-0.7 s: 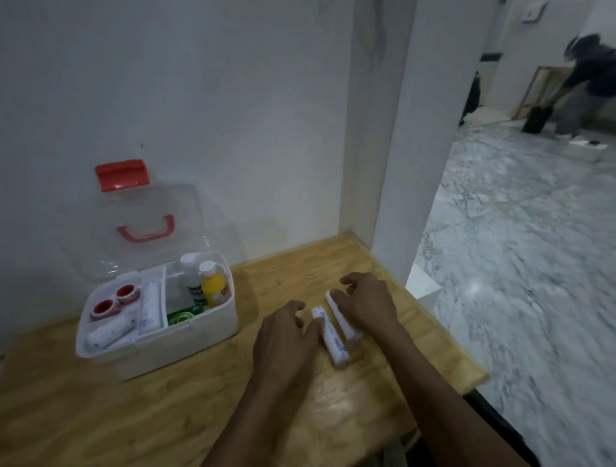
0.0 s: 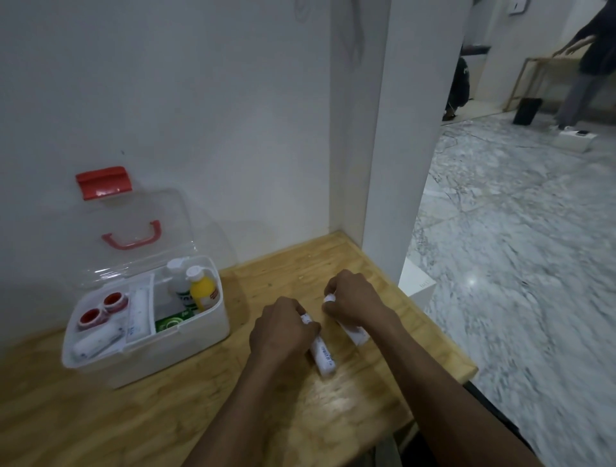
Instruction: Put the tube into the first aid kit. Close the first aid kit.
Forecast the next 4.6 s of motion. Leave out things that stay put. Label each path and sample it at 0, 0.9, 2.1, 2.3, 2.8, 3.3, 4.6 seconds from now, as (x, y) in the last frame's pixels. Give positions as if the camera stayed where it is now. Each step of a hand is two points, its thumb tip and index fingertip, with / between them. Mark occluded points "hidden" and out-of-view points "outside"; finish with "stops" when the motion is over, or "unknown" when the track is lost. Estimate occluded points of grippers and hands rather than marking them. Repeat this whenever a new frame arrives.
white tube with blue print: (319, 349) (128, 285) (183, 310) (182, 309) (158, 304) stops
plain white tube: (348, 324) (175, 282) (195, 307) (195, 307) (179, 295) stops
first aid kit with clear lid and red latch: (146, 320) (146, 320) (146, 320) (146, 320) (146, 320) (136, 307) (141, 325)
left hand: (319, 320)/(308, 313) (131, 273)/(117, 269) (179, 303)/(188, 292) (178, 303)/(188, 292) (115, 271)/(105, 255) (30, 218)/(20, 220) (97, 314)/(95, 293)
right hand: (324, 302)/(325, 293) (190, 258)/(193, 245) (204, 295)/(203, 292) (204, 294)/(201, 290) (196, 238)/(195, 225) (166, 186)/(180, 171) (159, 295)/(183, 281)

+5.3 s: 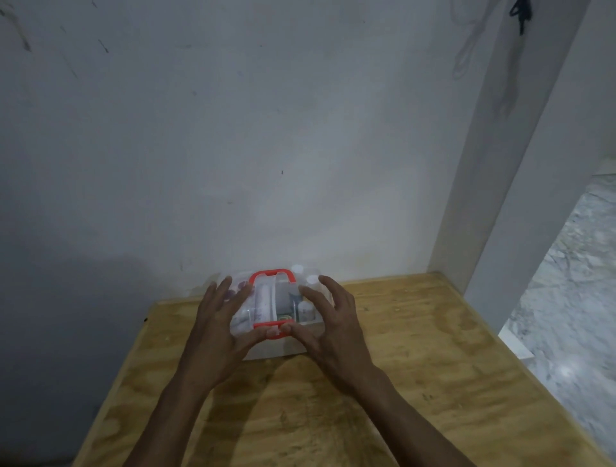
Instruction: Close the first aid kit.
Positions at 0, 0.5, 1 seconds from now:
first aid kit with clear lid and red latch: (274, 314) (273, 301) (268, 291)
left hand: (273, 328)/(246, 281) (271, 312)/(242, 267) (265, 300)/(240, 261)
right hand: (283, 322)/(301, 284) (285, 306)/(311, 266) (279, 298)/(306, 261)

